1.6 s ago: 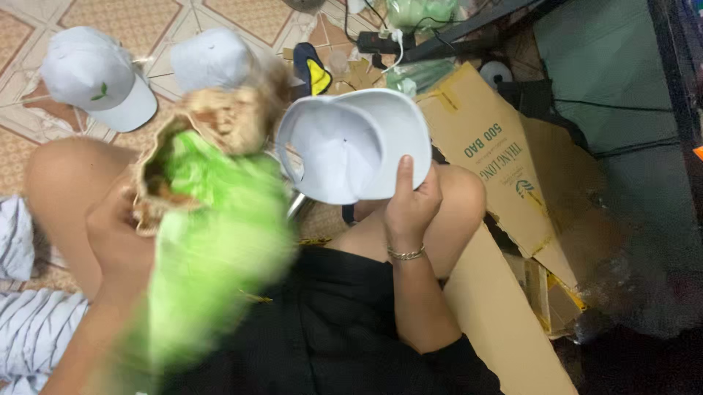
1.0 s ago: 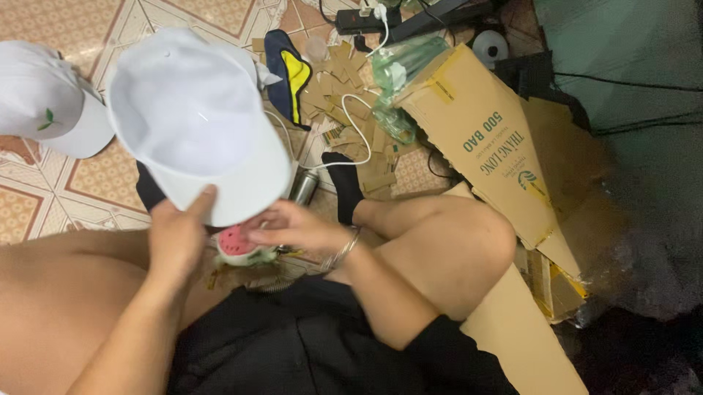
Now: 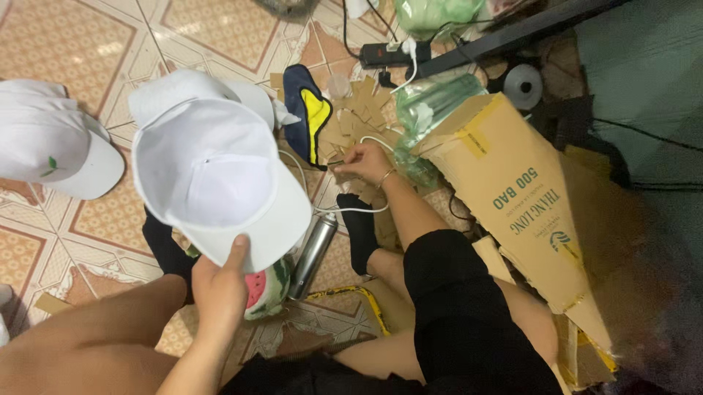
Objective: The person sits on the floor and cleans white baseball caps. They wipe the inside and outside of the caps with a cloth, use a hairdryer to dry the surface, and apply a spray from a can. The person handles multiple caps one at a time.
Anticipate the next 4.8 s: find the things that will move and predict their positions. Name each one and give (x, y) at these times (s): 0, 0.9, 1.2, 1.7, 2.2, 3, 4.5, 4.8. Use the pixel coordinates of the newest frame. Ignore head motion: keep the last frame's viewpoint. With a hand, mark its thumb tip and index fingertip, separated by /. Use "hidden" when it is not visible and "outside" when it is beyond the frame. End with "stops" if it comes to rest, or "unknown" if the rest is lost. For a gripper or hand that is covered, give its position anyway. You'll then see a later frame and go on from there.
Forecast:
white baseball cap with green sprout logo: (218, 182) (227, 332) (237, 377) (306, 377) outside outside stops
printed cardboard strip: (343, 171) (472, 247) (519, 247) (499, 337) outside outside outside outside
left hand: (240, 238)/(243, 234) outside/(247, 394) outside outside outside outside outside outside
right hand: (340, 168)/(349, 162) (559, 250)/(526, 212) (592, 245)/(547, 213) (546, 317)/(530, 307) outside outside outside outside

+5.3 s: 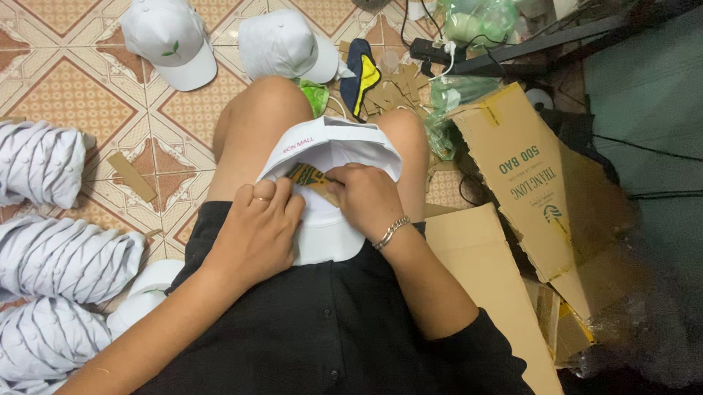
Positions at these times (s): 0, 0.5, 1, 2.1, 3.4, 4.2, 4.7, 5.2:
white baseball cap with green sprout logo: (327, 184) (334, 185) (355, 186) (341, 183) (337, 198) stops
printed cardboard strip: (313, 181) (313, 209) (336, 209) (329, 201) (336, 205) hidden hidden hidden
left hand: (290, 225)/(286, 213) (302, 224)/(280, 214) (305, 221)/(273, 216) (297, 197)/(282, 177) (285, 207)/(311, 182) (330, 221)/(359, 186) (340, 217)/(363, 181) (337, 211)/(365, 168)
right hand: (328, 186)/(327, 179) (329, 211)/(326, 206) (349, 205)/(345, 190) (370, 191)/(416, 175) (390, 199)/(372, 194) (368, 196)/(395, 185) (375, 196)/(403, 175) (372, 197)/(396, 176)

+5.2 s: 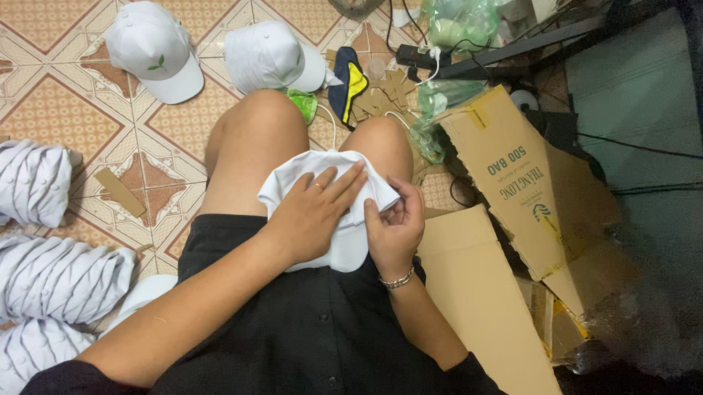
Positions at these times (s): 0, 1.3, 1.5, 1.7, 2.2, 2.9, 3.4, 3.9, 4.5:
white baseball cap with green sprout logo: (330, 204) (315, 213) (271, 175) (229, 191) (215, 115) (151, 63) (154, 58) stops
white baseball cap with green sprout logo: (278, 57) (278, 57) (278, 57) (278, 57) (278, 57) (278, 57) (279, 63) (307, 74) (373, 85)
left hand: (334, 216)/(360, 173) (300, 176)/(317, 214) (247, 175)/(270, 194) (187, 179)/(233, 184) (140, 54)/(161, 69) (114, 47)/(115, 53) (120, 82)/(103, 74) (149, 51)/(144, 45) (342, 41)/(330, 29)
right hand: (368, 201)/(391, 179) (298, 292)/(304, 287) (252, 315)/(257, 292) (320, 150)/(319, 106) (265, 64)/(258, 62) (167, 41)/(170, 38) (260, 44)/(267, 36) (311, 67)/(322, 63) (425, 42)/(433, 32)

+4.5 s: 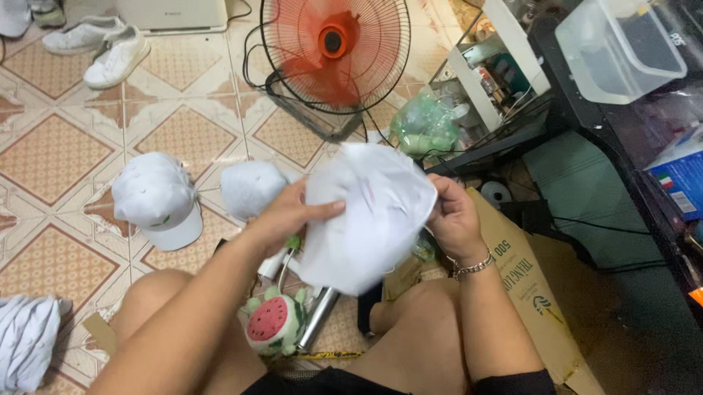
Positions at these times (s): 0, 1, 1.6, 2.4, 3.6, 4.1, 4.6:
white baseball cap with green sprout logo: (365, 217) (311, 208) (240, 176) (306, 350) (322, 345) (173, 197) (180, 220)
green and brown floral cloth bundle: (293, 241) (293, 241) (293, 241) (293, 241) (293, 241) (293, 241) (290, 223)
watermelon plush toy: (272, 323) (272, 323) (269, 313) (370, 354) (362, 325) (190, 156) (196, 177)
left hand: (338, 205)/(324, 185) (248, 183)/(235, 167) (181, 156)/(165, 137) (282, 346)/(289, 324) (289, 333)/(292, 325) (124, 191)/(119, 184) (131, 195)/(118, 188)
right hand: (415, 205)/(422, 196) (355, 181)/(363, 169) (247, 313)/(270, 289) (367, 366)/(367, 313) (313, 388)/(301, 361) (274, 214)/(288, 208) (240, 222)/(251, 228)

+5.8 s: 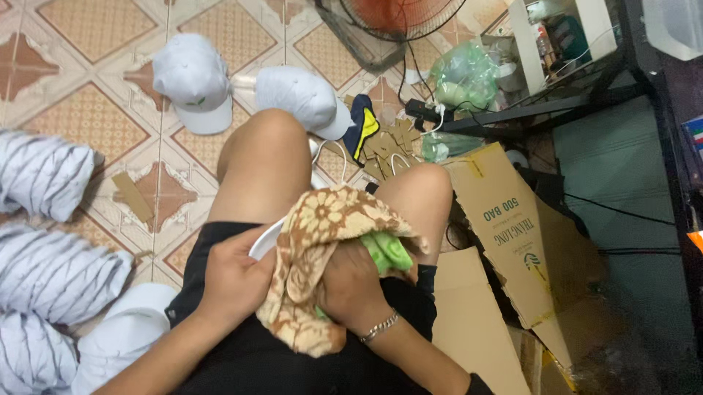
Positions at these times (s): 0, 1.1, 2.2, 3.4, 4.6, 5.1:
white baseball cap with green sprout logo: (269, 239) (287, 261) (320, 233) (326, 244) (352, 236) (352, 236)
green and brown floral cloth bundle: (335, 258) (351, 226) hidden hidden hidden hidden
left hand: (278, 241)/(284, 226) (280, 277)/(288, 269) (319, 307)/(321, 236) (336, 327)/(323, 242) (377, 324)/(412, 266) (358, 304)/(379, 277)
right hand: (297, 272)/(314, 240) (305, 279)/(305, 274) (322, 273)/(322, 263) (315, 276)/(321, 258) (353, 294)/(357, 276) (357, 282)/(360, 268)

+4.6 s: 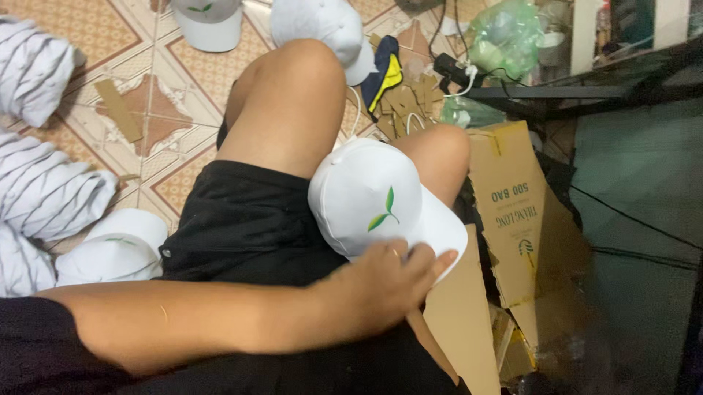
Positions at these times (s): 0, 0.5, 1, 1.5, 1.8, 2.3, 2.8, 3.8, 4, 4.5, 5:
white baseball cap with green sprout logo: (382, 206) (381, 206) (335, 185) (362, 219) (359, 186) (335, 99) outside outside outside outside outside
white corded hairdryer: hidden hidden hidden (337, 101) (337, 101) (332, 101) (329, 101) (326, 109) (325, 110) (443, 44) (564, 78)
left hand: (398, 304)/(449, 252) (387, 283)/(421, 260) (322, 222)/(333, 175) (330, 263)/(373, 259) (318, 216)/(318, 188) (336, 159)/(337, 138) outside outside outside outside outside
right hand: (369, 267)/(376, 248) (372, 253)/(376, 239) (322, 232)/(324, 224) (433, 289)/(372, 228) (402, 234)/(369, 201) (387, 150)/(360, 131) (316, 117)/(317, 117) (328, 126)/(331, 113) (323, 126)/(329, 118) (402, 68)/(409, 63) (507, 79)/(495, 93)

